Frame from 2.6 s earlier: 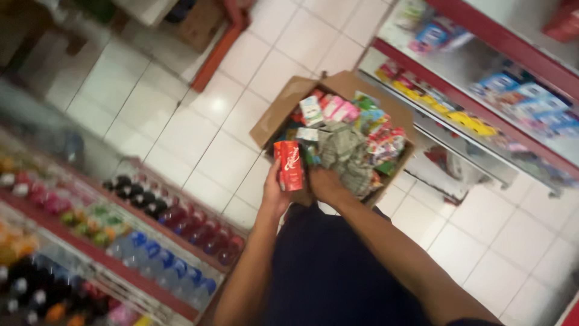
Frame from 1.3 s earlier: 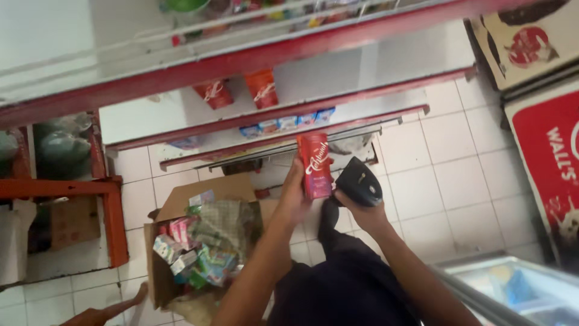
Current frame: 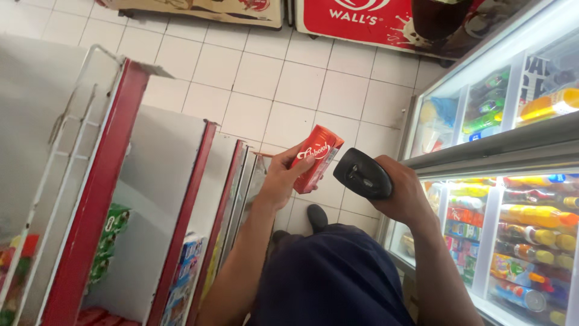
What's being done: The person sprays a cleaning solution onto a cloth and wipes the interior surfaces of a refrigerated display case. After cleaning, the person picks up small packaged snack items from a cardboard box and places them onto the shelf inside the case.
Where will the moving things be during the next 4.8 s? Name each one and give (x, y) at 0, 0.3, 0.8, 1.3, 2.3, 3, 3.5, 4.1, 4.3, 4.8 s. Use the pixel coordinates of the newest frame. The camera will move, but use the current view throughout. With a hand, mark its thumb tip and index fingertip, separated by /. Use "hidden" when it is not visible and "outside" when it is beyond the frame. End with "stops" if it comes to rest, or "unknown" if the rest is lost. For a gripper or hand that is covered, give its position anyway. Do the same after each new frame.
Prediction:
red Tehbotol tea carton: (316, 159) (316, 160) (263, 176) (198, 227) outside outside outside outside outside outside
black barcode scanner: (364, 175) (365, 174) (304, 163) (230, 222) outside outside outside outside outside outside
left hand: (311, 158)/(316, 141) (312, 157)/(316, 141) (258, 182)/(252, 163) (192, 245)/(174, 239) outside outside outside outside outside outside
right hand: (366, 189)/(368, 171) (365, 188)/(367, 170) (293, 182)/(295, 174) (231, 243)/(223, 229) outside outside outside outside outside outside

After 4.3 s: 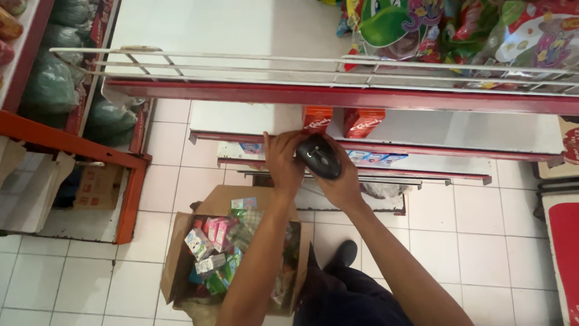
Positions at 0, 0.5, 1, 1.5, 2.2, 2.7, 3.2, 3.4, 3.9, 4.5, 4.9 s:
black barcode scanner: (318, 157) (315, 168) (257, 263) (231, 283) (181, 269) (179, 265) (175, 267) (165, 265) (169, 262) outside (161, 301)
red Tehbotol tea carton: hidden hidden hidden hidden (189, 227) (189, 227) (167, 257) (168, 280) (176, 293) (168, 270) (171, 270)
small white milk carton: (198, 244) (198, 244) (198, 244) (198, 244) (156, 264) (144, 272) (131, 281) (125, 285) stops
left hand: (300, 151)/(305, 136) (287, 171)/(289, 166) (238, 284)/(238, 283) (214, 292)/(201, 284) (191, 265)/(189, 255) (194, 247)/(179, 234) (164, 267)/(161, 265) (152, 295)/(161, 278) (178, 290)/(178, 268) (161, 260)/(175, 253) (159, 257)/(175, 249)
right hand: (309, 168)/(326, 135) (303, 177)/(308, 166) (264, 261)/(265, 257) (245, 277)/(246, 272) (205, 267)/(212, 264) (201, 265)/(209, 261) (198, 267)/(204, 258) (190, 270)/(197, 253) (193, 265)/(202, 248) (193, 323)/(187, 300) (198, 303)/(206, 278)

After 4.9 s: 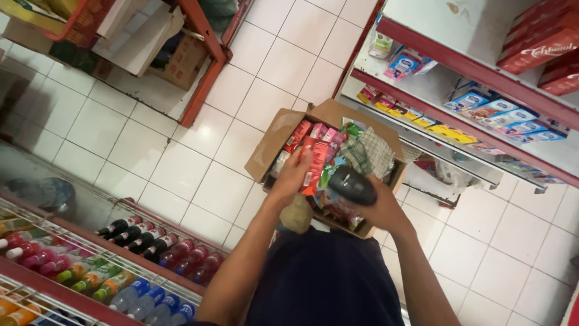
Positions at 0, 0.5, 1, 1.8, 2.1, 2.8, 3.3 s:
black barcode scanner: (352, 186) (305, 156) (292, 156) (292, 156) (292, 156) (292, 156) hidden
red Tehbotol tea carton: (313, 167) (296, 181) (312, 171) (320, 147) (323, 152) (324, 157) (314, 154)
checked cloth: (368, 153) (368, 153) (349, 159) (346, 159) (355, 158) (352, 143) (350, 168)
left hand: (310, 150)/(317, 150) (299, 181)/(301, 171) (305, 164)/(313, 159) (320, 156)/(312, 136) (318, 151)/(314, 141) (318, 149)/(325, 143) (309, 151)/(319, 152)
right hand: (342, 205)/(349, 187) (310, 179)/(317, 167) (353, 173)/(362, 166) (335, 176)/(344, 147) (340, 170)/(348, 140) (337, 174)/(351, 146) (368, 187)/(363, 180)

